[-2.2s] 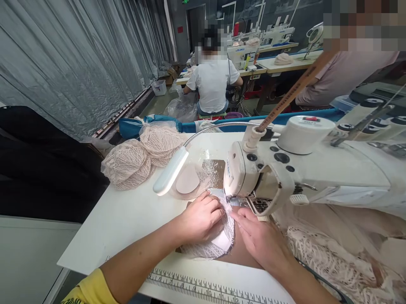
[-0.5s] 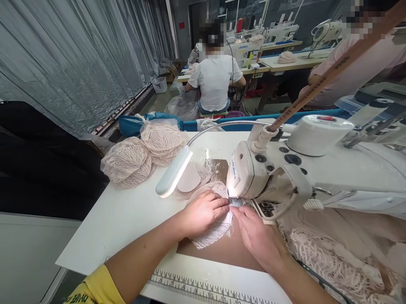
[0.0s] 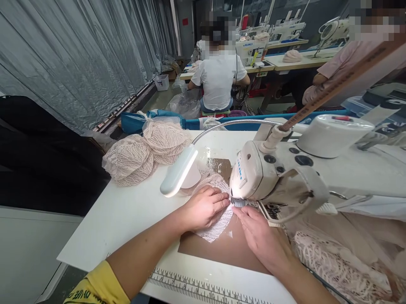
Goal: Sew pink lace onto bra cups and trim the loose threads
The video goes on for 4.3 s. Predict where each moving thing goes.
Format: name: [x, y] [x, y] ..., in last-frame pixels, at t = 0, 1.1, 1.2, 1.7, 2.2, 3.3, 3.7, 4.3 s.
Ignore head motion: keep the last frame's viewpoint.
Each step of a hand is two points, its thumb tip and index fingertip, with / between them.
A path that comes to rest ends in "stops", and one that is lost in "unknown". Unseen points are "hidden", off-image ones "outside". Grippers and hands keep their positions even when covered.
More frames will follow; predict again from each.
pink lace bra cup: [211, 209] [212, 202] [212, 202] [213, 199] [213, 198] [211, 192] [210, 192] [206, 208]
left hand: [225, 211]/[233, 203] [227, 221]/[234, 210] [227, 219]/[234, 210] [227, 220]/[233, 207] [227, 218]/[233, 208] [224, 209]/[231, 203] [222, 208]/[227, 199] [215, 231]/[217, 230]
right hand: [247, 219]/[232, 208] [249, 221]/[232, 210] [249, 221]/[232, 209] [249, 227]/[232, 218] [248, 234]/[230, 226] [252, 219]/[233, 206] [250, 221]/[233, 209] [246, 221]/[234, 212]

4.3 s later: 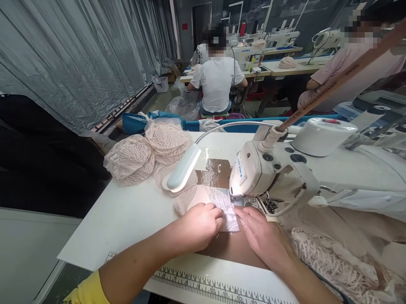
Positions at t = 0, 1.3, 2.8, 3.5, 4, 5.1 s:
pink lace bra cup: [206, 206] [212, 205] [205, 203] [204, 196] [206, 190] [214, 240]
left hand: [216, 228]/[218, 228] [221, 213]/[209, 221] [224, 222]/[234, 212] [221, 216]/[233, 210] [219, 208]/[231, 201] [222, 283]/[234, 271]
right hand: [245, 218]/[233, 210] [236, 218]/[232, 214] [242, 229]/[235, 234] [242, 228]/[231, 221] [244, 221]/[230, 210] [308, 266]/[275, 243]

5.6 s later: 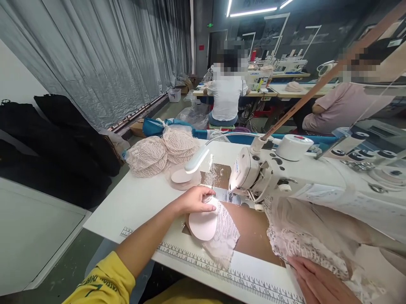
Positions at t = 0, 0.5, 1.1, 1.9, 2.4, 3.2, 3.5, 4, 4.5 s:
pink lace bra cup: [213, 228] [210, 239] [207, 247] [207, 247] [207, 251] [214, 254] stops
small dark thread snips: hidden [287, 255] [233, 225] [228, 225] [224, 223] [239, 219] [236, 229] [229, 228] [232, 228]
left hand: [216, 210]/[215, 194] [225, 223]/[222, 216] [221, 226]/[223, 224] [222, 228]/[223, 227] [225, 229]/[224, 229] [223, 230]/[223, 229] [223, 227]/[223, 229] [225, 232]/[215, 234] [217, 227]/[212, 223]

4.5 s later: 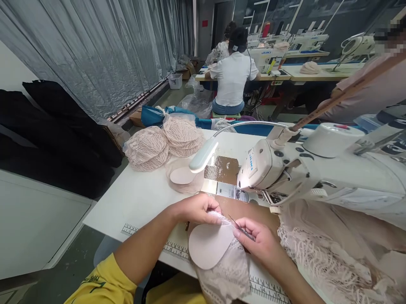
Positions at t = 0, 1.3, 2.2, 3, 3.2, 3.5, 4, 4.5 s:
pink lace bra cup: [219, 253] [222, 256] [230, 262] [228, 282] [229, 284] [229, 278] [243, 267] [240, 265]
pink lace bra cup: [183, 177] [183, 177] [183, 177] [183, 177] [183, 177] [183, 177] [201, 222] [199, 231]
small dark thread snips: [240, 229] [240, 230] [243, 226] [239, 233] [237, 234] [252, 222] [254, 242] [236, 211]
left hand: [224, 229]/[219, 223] [234, 235]/[219, 233] [217, 219]/[221, 210] [233, 240]/[230, 240] [236, 243]/[226, 246] [225, 224]/[212, 229] [210, 196]/[208, 196] [214, 210]/[217, 202]
right hand: [233, 227]/[234, 235] [234, 230]/[228, 228] [234, 226]/[230, 228] [237, 237]/[230, 230] [234, 237]/[229, 235] [248, 227]/[245, 219] [258, 245]/[254, 250] [224, 208]/[223, 214]

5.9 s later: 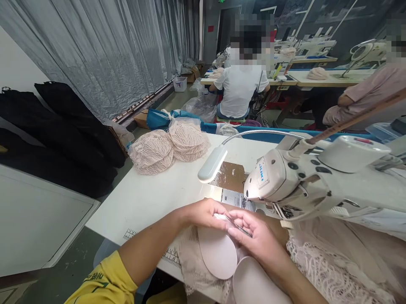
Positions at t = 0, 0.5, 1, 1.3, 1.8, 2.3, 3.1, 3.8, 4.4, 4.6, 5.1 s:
pink lace bra cup: [254, 284] [254, 284] [254, 284] [254, 284] [254, 284] [254, 284] [254, 284] [254, 284] [254, 284] [224, 246] [180, 192]
pink lace bra cup: [213, 251] [208, 242] [210, 244] [211, 245] [211, 250] [216, 253] [213, 244] [214, 243] [209, 245] [209, 248] [147, 169]
small dark thread snips: [238, 225] [238, 222] [238, 219] [235, 222] [234, 225] [239, 223] [242, 223] [238, 224] [221, 208] [215, 203] [201, 190]
left hand: [229, 232]/[229, 227] [218, 220]/[215, 218] [228, 223]/[228, 223] [232, 227]/[227, 228] [234, 234]/[218, 231] [220, 228]/[218, 225] [227, 228]/[226, 218] [232, 225]/[231, 223] [220, 236]/[217, 223] [211, 239]/[206, 233] [141, 172]/[151, 172]
right hand: [233, 223]/[229, 217] [230, 221]/[227, 224] [238, 218]/[230, 212] [233, 223]/[228, 220] [231, 225]/[228, 228] [229, 223]/[230, 230] [233, 222]/[233, 229] [234, 224]/[229, 220] unknown

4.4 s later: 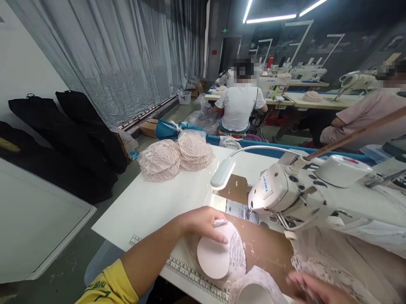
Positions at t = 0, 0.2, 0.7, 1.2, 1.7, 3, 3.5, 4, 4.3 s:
pink lace bra cup: [255, 291] [227, 254] [188, 200] [190, 149] [194, 146] stops
pink lace bra cup: [217, 254] [218, 257] [162, 176] [157, 160] [160, 158] stops
small dark thread snips: [228, 217] [222, 212] [209, 198] [260, 241] outside hidden hidden hidden hidden
pink bra cup with loose lace: hidden hidden hidden hidden hidden outside outside [209, 266] [212, 273]
left hand: [227, 246]/[222, 234] [217, 249]/[213, 243] [155, 178]/[163, 178] [172, 166]/[171, 150] [185, 202]/[189, 192] outside outside [220, 262]/[223, 236] [222, 296]/[225, 267]

